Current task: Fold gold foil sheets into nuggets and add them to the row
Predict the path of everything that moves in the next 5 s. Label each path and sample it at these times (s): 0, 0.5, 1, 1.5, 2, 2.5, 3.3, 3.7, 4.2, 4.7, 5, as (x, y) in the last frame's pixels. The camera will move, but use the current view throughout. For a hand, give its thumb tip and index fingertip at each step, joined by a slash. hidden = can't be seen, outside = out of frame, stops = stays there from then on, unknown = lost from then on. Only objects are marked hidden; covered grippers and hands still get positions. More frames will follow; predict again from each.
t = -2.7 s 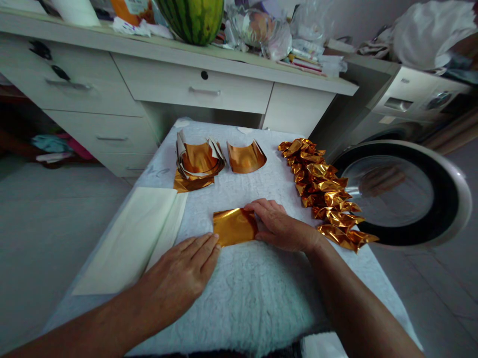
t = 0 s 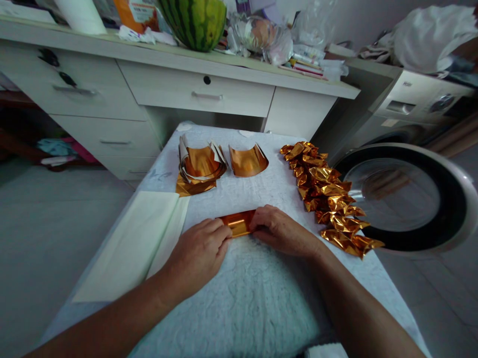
left hand: (227, 239)/(229, 245) (225, 230)/(224, 238) (225, 230)/(222, 235) (222, 230)/(222, 236) (221, 231)/(223, 234) (228, 239)/(235, 236) (227, 240)/(236, 235) (228, 241)/(236, 238) (223, 234)/(225, 238) (217, 233)/(223, 233) (214, 236)/(223, 234)
right hand: (255, 233)/(253, 236) (255, 228)/(255, 234) (255, 227)/(257, 232) (255, 224)/(257, 230) (254, 226)/(258, 230) (253, 226)/(258, 229) (258, 227)/(261, 222) (256, 229)/(248, 236) (240, 229)/(243, 230) (228, 232)/(242, 225) (232, 232)/(241, 222)

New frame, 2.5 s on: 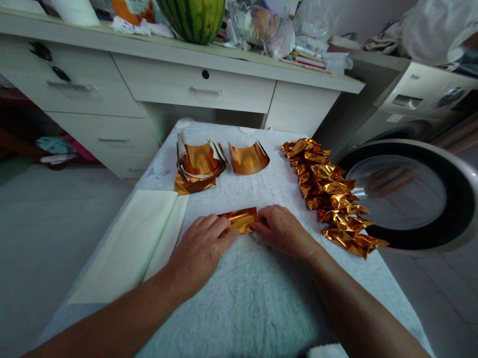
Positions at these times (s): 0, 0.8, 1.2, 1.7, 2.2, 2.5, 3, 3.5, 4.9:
left hand: (228, 238)/(235, 235) (227, 240)/(236, 234) (228, 240)/(236, 238) (223, 234)/(225, 238) (217, 232)/(223, 232) (214, 235)/(222, 233) (216, 234)/(225, 235) (216, 233)/(225, 236) (210, 253)/(217, 254)
right hand: (254, 225)/(258, 228) (258, 226)/(262, 220) (257, 228)/(248, 235) (241, 228)/(244, 229) (228, 231)/(242, 224) (233, 231)/(241, 221) (250, 226)/(254, 205) (263, 225)/(261, 204) (249, 227)/(253, 217)

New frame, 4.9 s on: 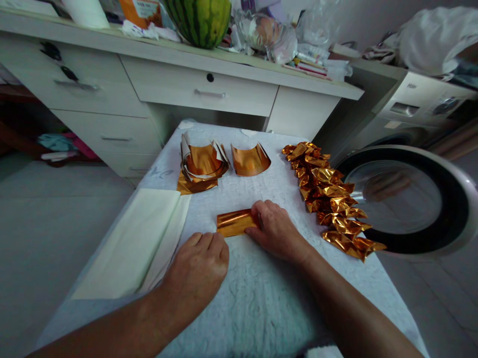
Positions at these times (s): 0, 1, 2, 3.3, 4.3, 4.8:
left hand: (211, 252)/(218, 254) (222, 233)/(222, 225) (228, 219)/(233, 211) (235, 226)/(240, 211) (222, 212)/(219, 215) (223, 222)/(225, 220)
right hand: (250, 228)/(254, 218) (261, 226)/(260, 225) (259, 219)/(265, 222) (246, 221)/(242, 214) (260, 203)/(260, 206) (256, 215)/(258, 215)

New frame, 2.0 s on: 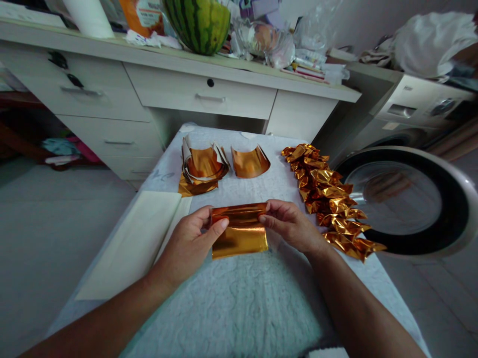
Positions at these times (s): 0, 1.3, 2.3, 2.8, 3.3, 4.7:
gold foil sheet with white backing: (239, 230) (234, 220) (237, 216) (240, 226) stops
left hand: (228, 220)/(233, 213) (235, 227)/(240, 212) (222, 213)/(220, 216) (224, 224)/(226, 221) (227, 233)/(240, 233) (231, 243)/(243, 235)
right hand: (259, 220)/(265, 223) (246, 222)/(242, 215) (259, 204)/(260, 207) (256, 216)/(258, 216) (260, 227)/(254, 222) (256, 238)/(251, 246)

